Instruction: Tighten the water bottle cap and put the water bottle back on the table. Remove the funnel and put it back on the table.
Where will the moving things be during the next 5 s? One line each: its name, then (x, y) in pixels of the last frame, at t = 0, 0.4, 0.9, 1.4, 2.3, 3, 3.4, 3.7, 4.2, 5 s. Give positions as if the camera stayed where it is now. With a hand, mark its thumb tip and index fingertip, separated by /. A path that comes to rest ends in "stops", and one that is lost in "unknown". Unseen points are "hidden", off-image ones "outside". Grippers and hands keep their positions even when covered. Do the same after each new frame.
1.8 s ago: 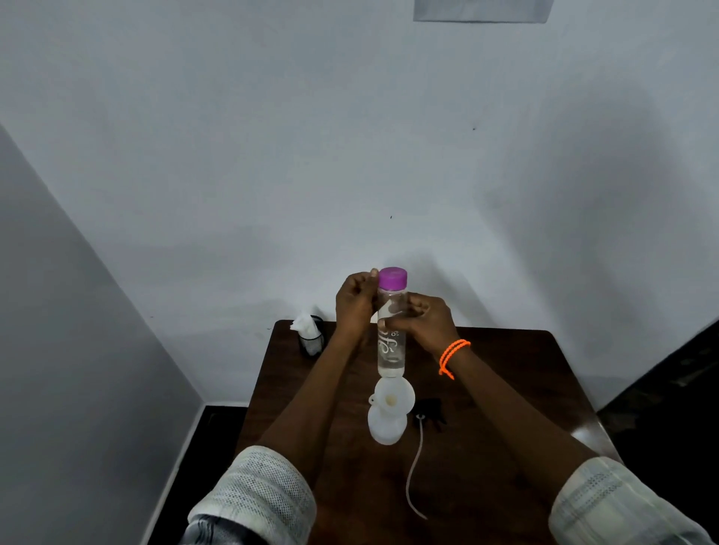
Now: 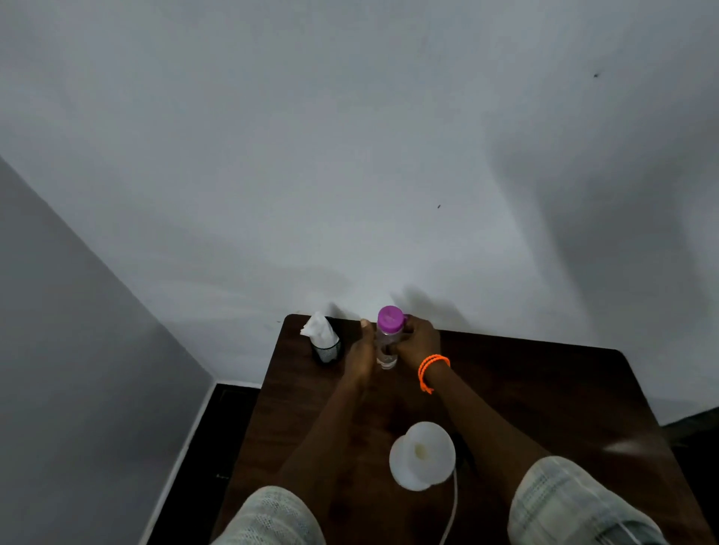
white plastic funnel: (429, 452) (429, 452) (429, 452) (429, 452) (424, 443) (431, 416) (423, 377) stops
right hand: (381, 349)/(389, 327) (374, 343)/(382, 331) (385, 353)/(412, 336) (437, 412)/(443, 414) (448, 452)/(453, 446) (458, 426)/(451, 415) (444, 381)/(440, 378) (432, 385)/(436, 375) (432, 379)/(438, 371) (464, 439)/(478, 440)

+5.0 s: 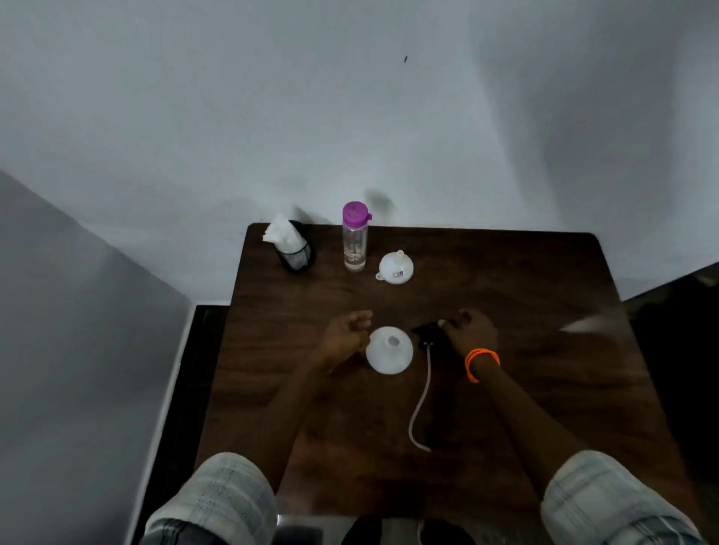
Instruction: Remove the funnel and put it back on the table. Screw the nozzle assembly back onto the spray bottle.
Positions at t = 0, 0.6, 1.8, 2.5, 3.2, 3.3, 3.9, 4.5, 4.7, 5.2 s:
white spray bottle body: (390, 351) (395, 350) (349, 362) (348, 361) (363, 348) (364, 344) (376, 330) (368, 333) (369, 337) (371, 327)
black spray nozzle with dip tube: (431, 335) (433, 329) (474, 232) (451, 236) (372, 278) (366, 286) (388, 274) (400, 277) (383, 275) (383, 264)
left hand: (365, 343)/(370, 316) (406, 383)/(380, 324) (362, 403)/(334, 357) (362, 405)/(340, 351) (384, 390)/(355, 344) (385, 383)/(356, 336) (399, 368)/(370, 314) (390, 359)/(377, 319) (394, 365)/(375, 326) (391, 347)/(372, 319)
right hand: (437, 324)/(451, 324) (414, 342)/(431, 330) (486, 253)/(504, 240) (461, 259)/(478, 240) (382, 301)/(381, 265) (381, 309)/(379, 276) (373, 313)/(397, 260) (357, 302)/(373, 302) (353, 309)/(367, 299) (355, 304)/(376, 283)

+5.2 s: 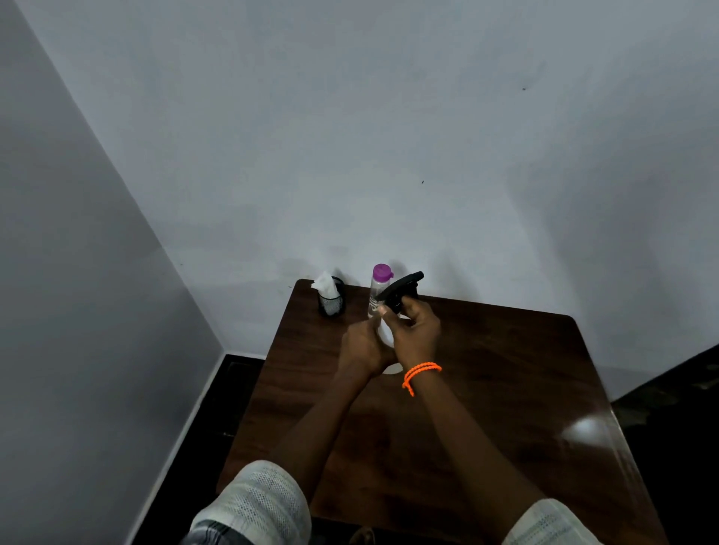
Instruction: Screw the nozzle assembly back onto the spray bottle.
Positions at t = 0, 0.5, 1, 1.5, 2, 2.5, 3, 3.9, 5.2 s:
white spray bottle body: (388, 339) (398, 335) (398, 332) (393, 325) (393, 329) (393, 327) (398, 323) (392, 318) (386, 317)
black spray nozzle with dip tube: (400, 290) (409, 284) (411, 277) (415, 275) (400, 274) (404, 272) (410, 270) (403, 267) (392, 264)
left hand: (401, 346)/(390, 328) (416, 347)/(398, 323) (417, 342)/(399, 319) (399, 328)/(396, 312) (412, 346)/(394, 319) (408, 336)/(394, 318) (413, 335)/(400, 318) (410, 330)/(392, 314) (401, 325)/(387, 307)
right hand: (381, 310)/(394, 300) (390, 306)/(400, 299) (385, 308)/(401, 306) (391, 292)/(411, 293) (395, 298)/(395, 283) (389, 294)/(401, 287) (396, 294)/(406, 281) (394, 291)/(405, 283) (380, 286)/(393, 280)

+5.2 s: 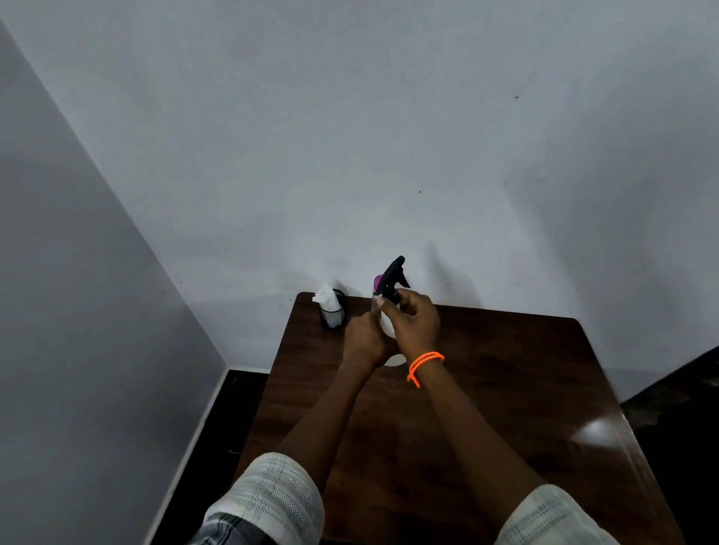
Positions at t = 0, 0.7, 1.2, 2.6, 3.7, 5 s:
black spray nozzle with dip tube: (392, 278) (398, 276) (408, 279) (401, 276) (397, 281) (390, 274)

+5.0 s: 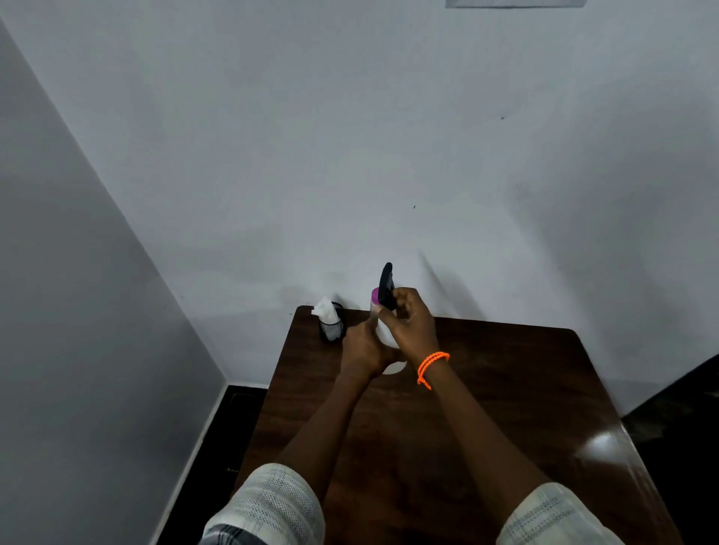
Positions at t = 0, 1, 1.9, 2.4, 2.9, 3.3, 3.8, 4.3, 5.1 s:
black spray nozzle with dip tube: (386, 285) (381, 288) (382, 295) (382, 295) (383, 297) (384, 303) (390, 308) (394, 308) (398, 296)
left hand: (408, 352)/(389, 326) (408, 354)/(388, 329) (411, 357)/(390, 329) (408, 359)/(388, 331) (406, 361)/(388, 331) (405, 358)/(384, 323) (406, 366)/(385, 333) (412, 367)/(390, 333) (414, 354)/(393, 328)
right hand: (377, 308)/(389, 299) (377, 306)/(386, 302) (384, 312)/(396, 288) (375, 316)/(395, 291) (378, 318)/(395, 288) (386, 319)/(394, 297) (388, 322)/(396, 297) (383, 322)/(407, 292) (410, 356)/(410, 323)

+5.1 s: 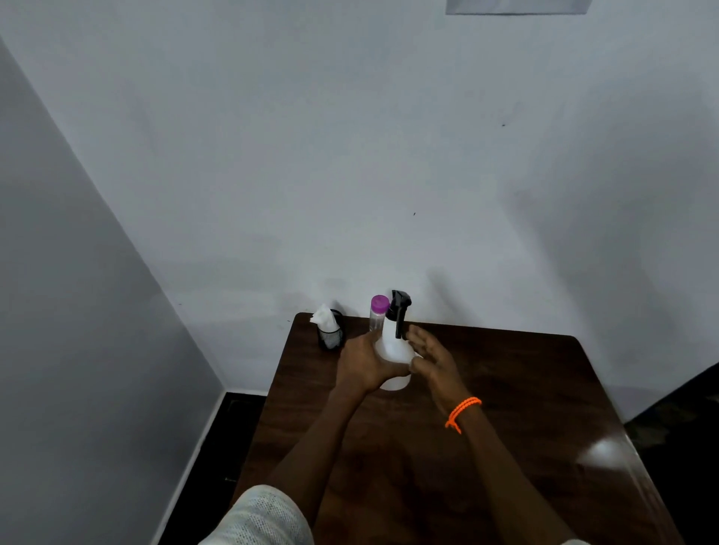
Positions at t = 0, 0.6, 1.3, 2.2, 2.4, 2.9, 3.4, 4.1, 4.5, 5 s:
white spray bottle body: (394, 357) (407, 347) (400, 348) (410, 354) (411, 354) (417, 354) (420, 354) (423, 351) (412, 359) (409, 361)
black spray nozzle with dip tube: (399, 308) (416, 288) (404, 277) (420, 287) (404, 286) (409, 286) (412, 287) (425, 289) (428, 295) (419, 299)
left hand: (416, 368)/(394, 340) (411, 335)/(404, 322) (408, 300)/(406, 295) (410, 306)/(413, 301) (421, 311)/(403, 308) (419, 309)/(414, 304) (424, 311)/(420, 305) (431, 336)/(415, 325) (397, 331)/(410, 342) (403, 338)/(408, 344)
right hand: (411, 369)/(411, 334) (388, 372)/(407, 331) (393, 374)/(396, 329) (404, 379)/(404, 336) (403, 379)/(404, 336) (407, 378)/(412, 336) (404, 376)/(422, 332) (405, 375)/(423, 335) (394, 376)/(419, 338) (407, 319)/(422, 313)

